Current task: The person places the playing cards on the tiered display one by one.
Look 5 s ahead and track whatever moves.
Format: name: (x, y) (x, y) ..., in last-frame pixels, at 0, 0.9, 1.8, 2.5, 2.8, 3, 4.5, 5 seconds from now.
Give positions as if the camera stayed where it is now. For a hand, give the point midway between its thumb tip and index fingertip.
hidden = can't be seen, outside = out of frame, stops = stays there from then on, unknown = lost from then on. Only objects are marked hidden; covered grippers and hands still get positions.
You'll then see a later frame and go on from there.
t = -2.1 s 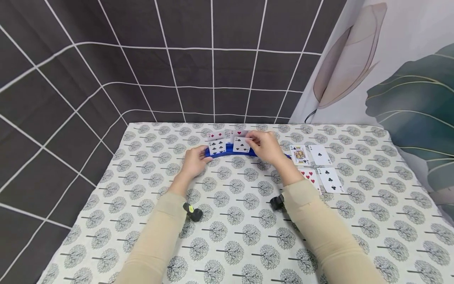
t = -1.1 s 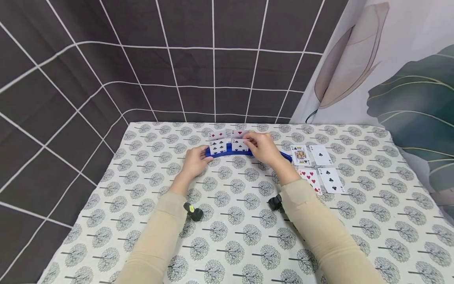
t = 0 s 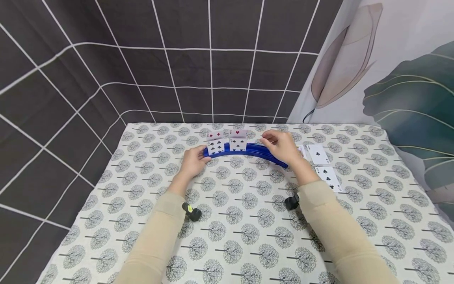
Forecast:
right hand: (265, 138) (285, 138) (300, 137) (311, 139) (313, 144) (315, 148) (326, 147) (332, 141)

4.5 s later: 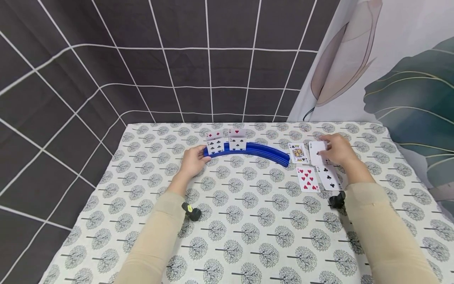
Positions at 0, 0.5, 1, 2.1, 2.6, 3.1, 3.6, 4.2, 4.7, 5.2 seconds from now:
ace of clubs card: (319, 152) (320, 150) (320, 139) (301, 136) (289, 136) (281, 136) (273, 135) (266, 135) (262, 137) (261, 139)
right hand: (327, 145) (332, 139) (334, 130) (314, 129) (301, 129) (292, 129) (284, 127) (275, 126) (271, 131) (268, 134)

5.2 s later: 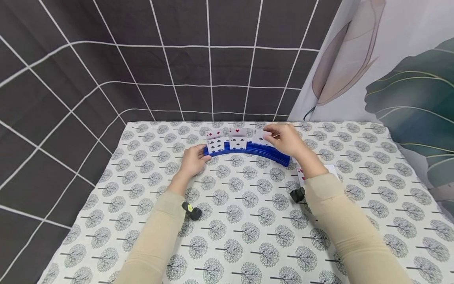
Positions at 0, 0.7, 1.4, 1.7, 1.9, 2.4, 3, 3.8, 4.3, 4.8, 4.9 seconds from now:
three of clubs card: (331, 173) (331, 173) (331, 173) (331, 173) (331, 173) (328, 177) (332, 174) (324, 151) (306, 145) (293, 144) (290, 145)
right hand: (268, 133) (285, 143) (309, 152) (316, 158) (322, 161) (329, 173) (334, 169) (334, 145) (317, 138) (303, 138) (300, 139)

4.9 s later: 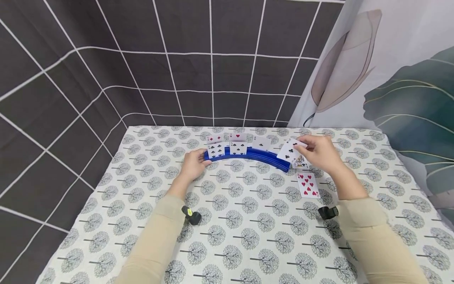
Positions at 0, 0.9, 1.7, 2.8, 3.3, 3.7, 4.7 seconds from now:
three of clubs card: (290, 151) (271, 153) (265, 150) (261, 151) stops
right hand: (300, 145) (280, 146) (271, 144) (264, 148) (288, 134) (298, 145) (304, 152)

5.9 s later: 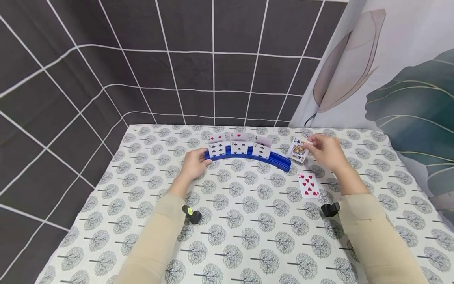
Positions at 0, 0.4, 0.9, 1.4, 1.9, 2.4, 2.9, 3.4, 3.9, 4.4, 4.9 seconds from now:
king of clubs card: (299, 150) (294, 145) (288, 147) (286, 150) stops
red hearts number card: (309, 185) (309, 185) (309, 185) (309, 185) (309, 185) (309, 185) (309, 185) (310, 185) (310, 174) (308, 170) (305, 167)
right hand: (311, 145) (307, 140) (300, 142) (294, 146) (294, 151) (297, 162) (306, 178) (312, 185) (314, 171) (313, 167) (312, 164)

